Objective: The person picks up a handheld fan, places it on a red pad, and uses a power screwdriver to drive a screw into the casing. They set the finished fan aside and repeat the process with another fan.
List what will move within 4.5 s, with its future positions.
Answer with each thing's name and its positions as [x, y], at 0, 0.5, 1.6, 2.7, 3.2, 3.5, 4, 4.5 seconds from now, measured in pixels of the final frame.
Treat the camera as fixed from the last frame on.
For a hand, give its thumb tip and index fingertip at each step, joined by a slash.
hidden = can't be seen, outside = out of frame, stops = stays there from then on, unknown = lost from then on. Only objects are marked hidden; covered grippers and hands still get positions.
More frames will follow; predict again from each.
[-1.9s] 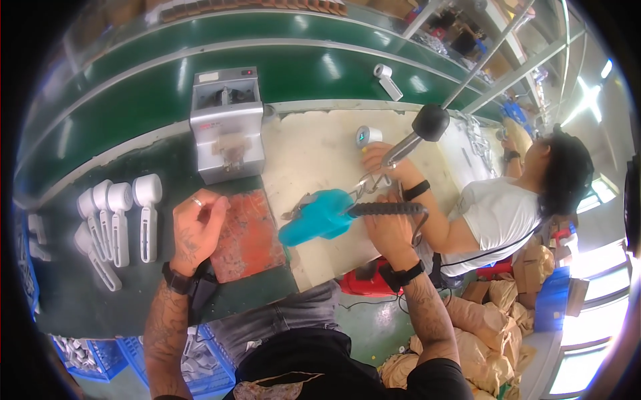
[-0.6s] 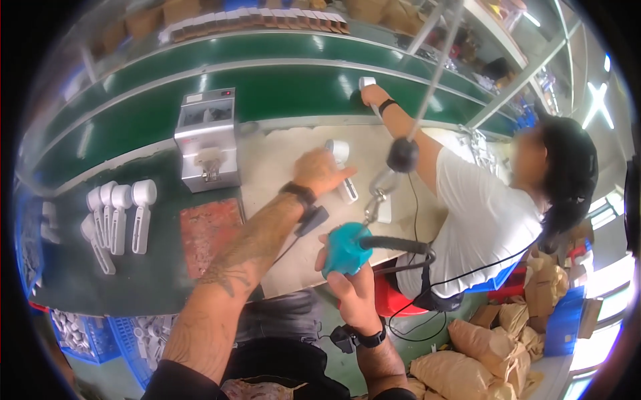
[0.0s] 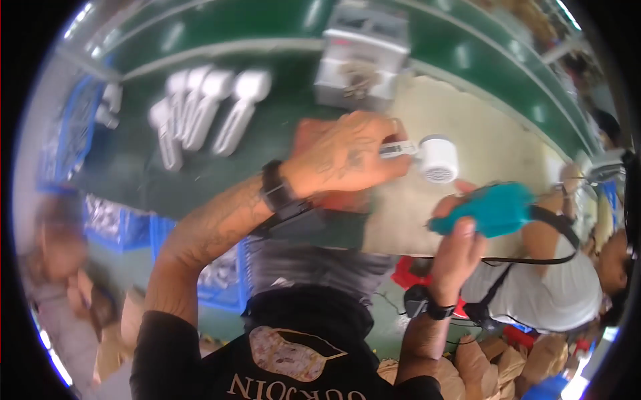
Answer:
teal power screwdriver: [486, 212] [459, 159] [464, 163] [423, 57] [444, 103] [437, 107] [423, 39] [417, 58]
white handheld fan: [421, 156] [353, 153] [334, 143] [330, 140] [341, 142] [337, 140] [337, 141] [333, 144]
left hand: [399, 158]/[394, 143] [336, 158]/[343, 142] [343, 170]/[349, 142] [344, 168]/[350, 140] [348, 169]/[352, 143] [350, 168]/[354, 138] [341, 165]/[352, 137] [336, 162]/[350, 135]
right hand: [466, 219]/[459, 184] [427, 165]/[426, 137] [474, 168]/[424, 118] [370, 35]/[357, 48] [404, 83]/[388, 87] [392, 88]/[384, 101] [377, 20]/[369, 31] [369, 37]/[357, 52]

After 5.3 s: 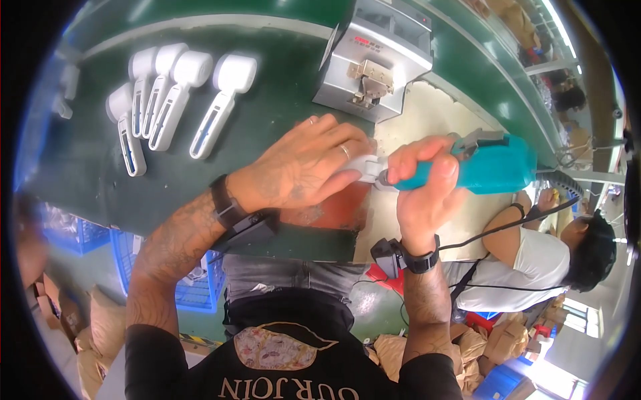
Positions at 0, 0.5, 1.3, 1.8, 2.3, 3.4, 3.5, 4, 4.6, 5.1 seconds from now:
teal power screwdriver: [467, 167] [479, 219] [459, 245] [480, 266] [490, 275] [533, 181] [519, 119] [452, 58] [483, 146] [487, 155]
white handheld fan: [369, 168] [364, 186] [217, 99] [215, 94] [216, 104] stops
white handheld fan: [458, 168] [458, 168] [458, 168] [458, 168] [458, 168] [374, 185] [375, 185] [358, 171] [372, 174] [371, 173]
left hand: [347, 178]/[367, 152] [337, 192]/[356, 173] [200, 129]/[191, 104] [202, 121]/[195, 99] [361, 153]/[351, 125] [357, 188]/[356, 168] [360, 193]/[361, 167] [362, 189]/[371, 152] [358, 187]/[362, 159] [358, 187]/[363, 159]
right hand: [448, 160]/[419, 149] [456, 212]/[436, 180] [426, 254]/[426, 225] [474, 289]/[445, 241] [483, 297]/[455, 250] [543, 187]/[488, 126] [526, 106]/[470, 67] [425, 40]/[401, 43] [470, 140]/[430, 114] [494, 150]/[440, 116]

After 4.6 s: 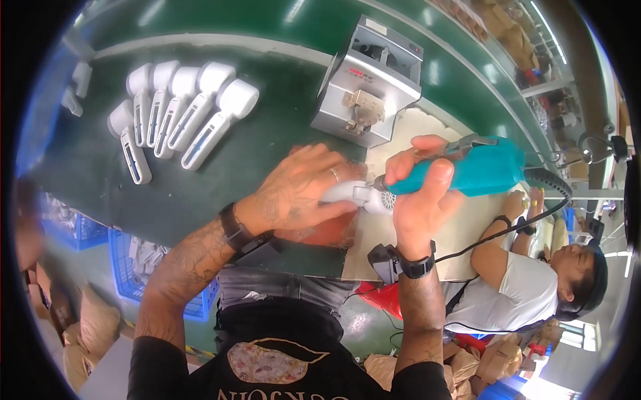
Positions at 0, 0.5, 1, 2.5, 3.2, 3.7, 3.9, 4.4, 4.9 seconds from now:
teal power screwdriver: [461, 171] [464, 179] [462, 187] [455, 193] [449, 179] [454, 95] [439, 94] [459, 198] [446, 201]
white handheld fan: [361, 195] [360, 193] [357, 204] [358, 202] [358, 200] [347, 195] [345, 196] [358, 197] [356, 199]
right hand: [446, 166]/[414, 141] [468, 174]/[423, 143] [475, 196]/[418, 147] [449, 193]/[416, 158] [428, 178]/[405, 167] [436, 74]/[409, 74] [415, 73]/[394, 78] [452, 195]/[419, 161] [432, 205]/[405, 180]

